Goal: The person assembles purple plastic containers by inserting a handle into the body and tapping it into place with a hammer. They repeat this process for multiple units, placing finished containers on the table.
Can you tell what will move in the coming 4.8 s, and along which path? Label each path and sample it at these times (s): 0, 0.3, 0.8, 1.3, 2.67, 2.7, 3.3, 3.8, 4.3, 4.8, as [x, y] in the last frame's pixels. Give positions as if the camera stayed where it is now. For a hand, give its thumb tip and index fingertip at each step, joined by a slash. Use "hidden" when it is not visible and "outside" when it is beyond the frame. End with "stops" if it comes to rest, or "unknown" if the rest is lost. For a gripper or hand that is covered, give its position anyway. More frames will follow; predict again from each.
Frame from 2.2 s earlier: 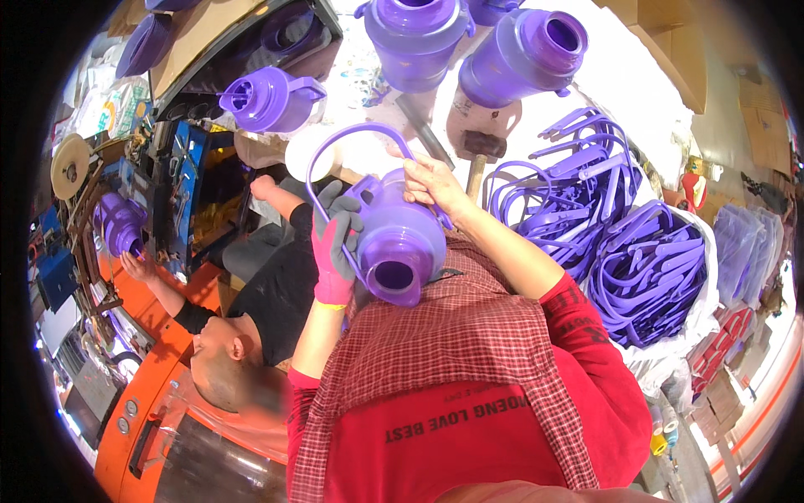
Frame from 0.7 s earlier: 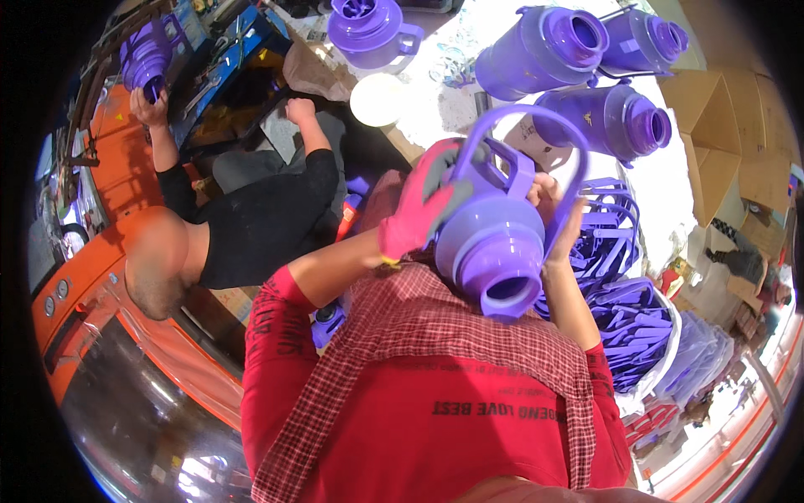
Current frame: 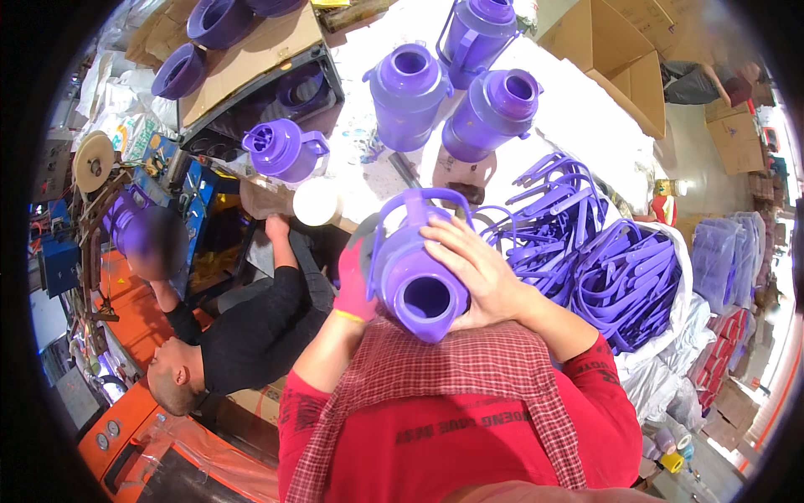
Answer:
purple thermos shell: [420, 270] [472, 240] [492, 137] [478, 117] stops
purple arched carry handle: [425, 192] [475, 192] hidden hidden hidden hidden hidden hidden hidden hidden
purple jug body with side grip: [283, 150] [283, 150] [286, 147] [297, 148] [399, 219] [397, 219] [400, 219] [399, 216] [331, 192] [351, 257]
dark metal pipe: [406, 172] [406, 172] [406, 172] [408, 174] [414, 200] [410, 204] [427, 218] [476, 199] [433, 196] [433, 196]
left hand: [389, 249]/[387, 226] [384, 212]/[387, 195] [282, 158]/[252, 133] [304, 168]/[273, 141] [423, 233]/[386, 199] [423, 233]/[386, 199] [421, 237]/[388, 202] [417, 236]/[393, 202] [347, 224]/[298, 206] [375, 294]/[329, 261]
right hand: [443, 332]/[437, 243] [492, 265]/[518, 205] [515, 147]/[555, 127] [410, 186]/[416, 163] [394, 182]/[405, 190] [396, 182]/[406, 189] [439, 189]/[441, 199] [473, 213]/[481, 213] [422, 243]/[416, 240] [366, 147]/[364, 142]

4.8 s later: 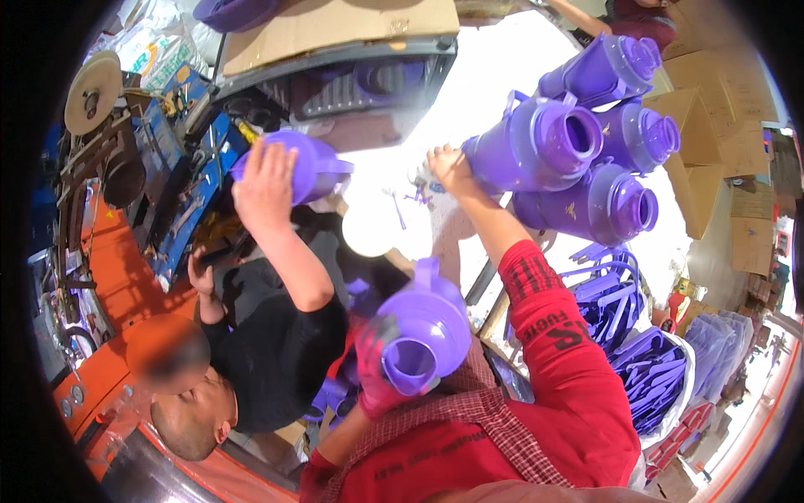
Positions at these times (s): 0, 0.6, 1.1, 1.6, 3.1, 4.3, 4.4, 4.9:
purple jug body with side grip: [422, 329] [455, 285] [479, 269] [481, 268] [455, 268] [448, 267] stops
small translucent sealing ring: [433, 163] [494, 197] [521, 300] [513, 299] hidden hidden hidden hidden
left hand: [437, 371]/[394, 327] [473, 308]/[450, 264] [516, 309]/[521, 269] [513, 310]/[519, 270] [437, 315]/[427, 250] [415, 290]/[439, 233] stops
right hand: [433, 164]/[431, 157] [493, 219]/[497, 203] [517, 316]/[517, 304] [521, 314]/[513, 303] [486, 289]/[489, 267] [452, 306]/[486, 270] [451, 305]/[486, 270] [449, 304]/[480, 265]

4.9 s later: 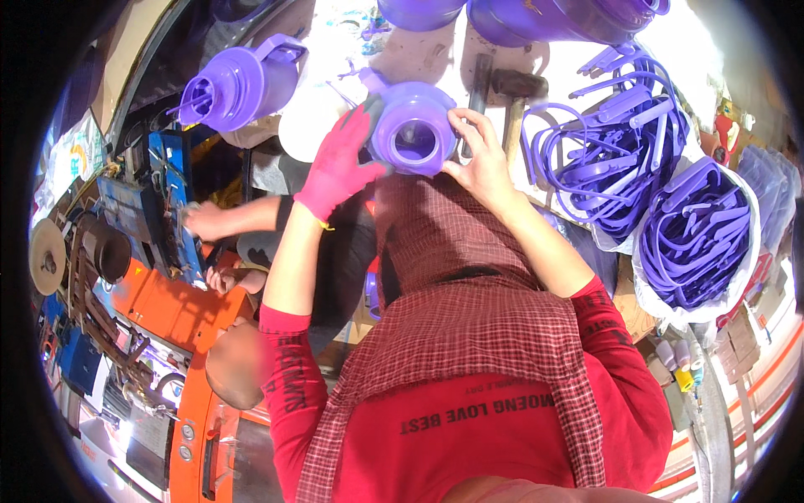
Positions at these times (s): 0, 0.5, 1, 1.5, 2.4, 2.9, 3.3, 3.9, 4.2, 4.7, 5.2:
purple jug body with side grip: [412, 130] [414, 122] [414, 122] [414, 122] [414, 122] [414, 122] [414, 122] [414, 122] [414, 122] [414, 122] [427, 112]
mallet with wooden handle: [516, 104] [517, 100] [561, 113] [456, 187] [546, 75] [544, 118] stops
cream plastic cup-shaped block: [309, 127] [309, 127] [354, 172] [410, 137] [420, 136] [307, 126] [315, 118] stops
purple cylindrical thermos base: hidden hidden hidden hidden hidden hidden hidden hidden hidden [373, 197] [555, 195]
purple thermos shoulder collar: [413, 132] [420, 127] [420, 127] [420, 127] [420, 127] [420, 127] [420, 127] [420, 127] [420, 127] [420, 127] [433, 120]
left hand: [387, 168]/[382, 105] [347, 128]/[293, 99] [368, 205]/[297, 140] [427, 182]/[371, 96] [441, 185]/[407, 93] [340, 135]/[274, 116] [362, 177]/[353, 171] [387, 162]/[373, 160] [382, 167]/[367, 166] [357, 224]/[334, 207] [396, 140]/[411, 91]
right hand: [434, 171]/[449, 114] [502, 127]/[531, 112] [537, 124]/[540, 124] [471, 211]/[474, 159] [542, 98]/[555, 92] [469, 153]/[460, 135] [413, 223]/[405, 218] [452, 203]/[444, 200] [452, 203]/[444, 199] [405, 231]/[400, 224] [588, 225]/[597, 223]

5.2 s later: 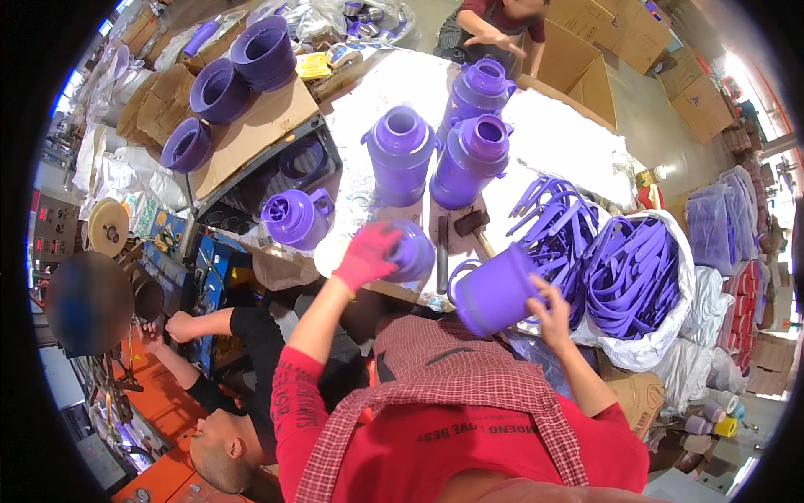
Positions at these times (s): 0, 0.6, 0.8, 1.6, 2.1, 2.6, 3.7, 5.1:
purple jug body with side grip: [407, 251] [395, 249] [396, 252] [392, 243] [373, 240] [379, 256] [370, 246] [297, 320]
purple cylindrical thermos base: [498, 289] [541, 209] [546, 206] [525, 199] [513, 191] [509, 197] [493, 183] [343, 246]
purple thermos shoulder collar: [410, 251] [324, 271] [323, 275] [330, 271] [302, 271] [322, 291] [302, 295] [272, 365]
left hand: [389, 267]/[397, 235] [324, 277]/[324, 251] [314, 267]/[328, 252] [314, 251]/[323, 230] [270, 270]/[270, 246] [302, 266]/[309, 251] [283, 313]/[265, 283] [250, 370]/[249, 360]
right hand: [528, 302]/[535, 299] [589, 248]/[593, 248] [595, 258]/[599, 254] [579, 249]/[585, 246] [549, 200]/[547, 209] [562, 234]/[565, 237] [513, 176]/[512, 190] [461, 293]/[465, 283]

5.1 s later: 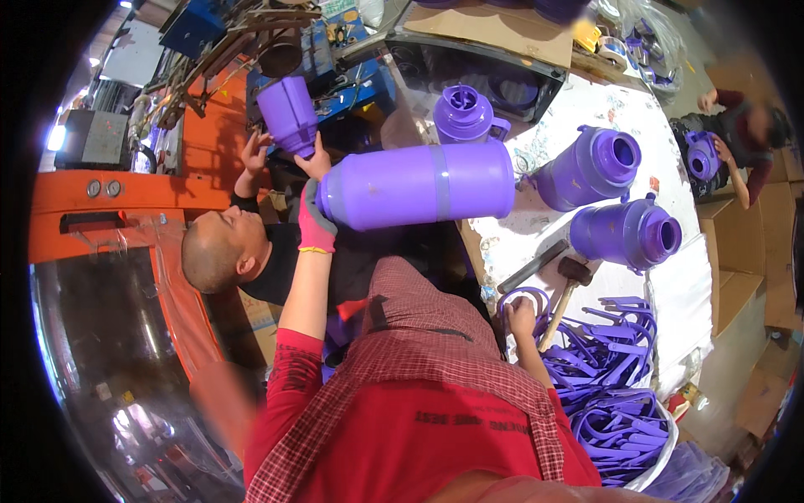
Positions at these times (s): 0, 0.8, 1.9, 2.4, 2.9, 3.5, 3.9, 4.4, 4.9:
purple jug body with side grip: [383, 189] [494, 282] [500, 301] [513, 309] [505, 331] [489, 310] [590, 285] [613, 205] [631, 198]
purple jug body with side grip: [466, 116] [466, 116] [466, 116] [466, 116] [466, 116] [466, 116] [466, 116] [471, 121] [446, 88]
purple cylindrical thermos base: [479, 179] hidden hidden hidden [485, 245] [519, 255] [541, 262] [570, 206] [592, 203]
purple arched carry handle: [523, 293] [603, 288] [542, 215] [548, 212] [568, 224] [543, 249] [597, 254] hidden hidden
purple thermos shoulder collar: [328, 199] [496, 291] [504, 310] [513, 327] [504, 357] [491, 330] [618, 303] [644, 207] [659, 194]
left hand: [306, 184]/[315, 177] [493, 321]/[516, 289] [479, 263]/[494, 249] [495, 260]/[507, 254] [483, 299]/[502, 281] [470, 266]/[480, 252] [485, 245]/[497, 243] [455, 125]/[457, 97] [409, 114]/[377, 71]
right hand: [509, 305]/[519, 302] [586, 329]/[584, 323] [543, 272]/[549, 256] [582, 282]/[562, 265] [599, 303]/[561, 286] [489, 370]/[546, 304] [589, 303]/[650, 299] [630, 200]/[670, 210] [558, 273]/[571, 269]

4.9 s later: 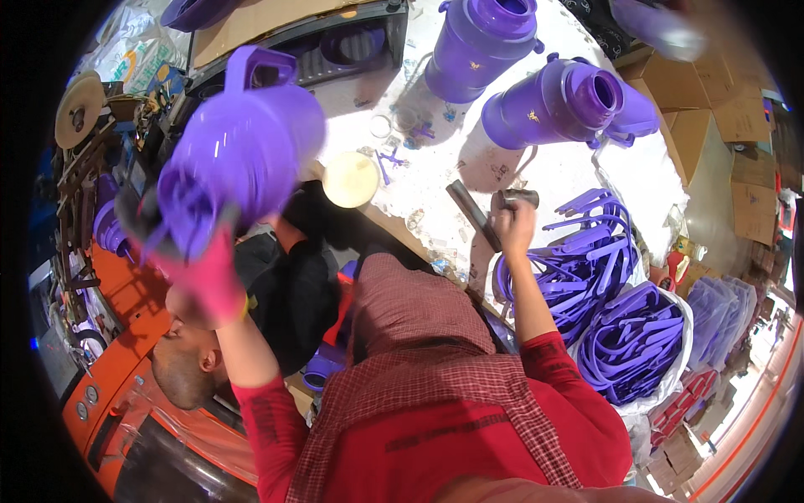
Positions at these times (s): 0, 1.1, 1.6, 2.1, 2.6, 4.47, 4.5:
purple jug body with side grip: [241, 153] [429, 221] [434, 223] [427, 194] [412, 254] [448, 243] [441, 245]
dark metal pipe: [474, 215] [459, 256] [518, 248] [462, 213] [427, 193] hidden hidden
left hand: [235, 195]/[172, 178] [452, 242]/[420, 204] [456, 247]/[432, 208] [450, 238]/[435, 204] [436, 281]/[402, 244] [457, 277]/[431, 244] [451, 275]/[425, 243]
right hand: [501, 209]/[512, 198] [466, 224]/[472, 230] [564, 203]/[565, 216] [466, 172]/[480, 155] [392, 116]/[391, 110] [372, 69]/[367, 60] [373, 68]/[369, 61]

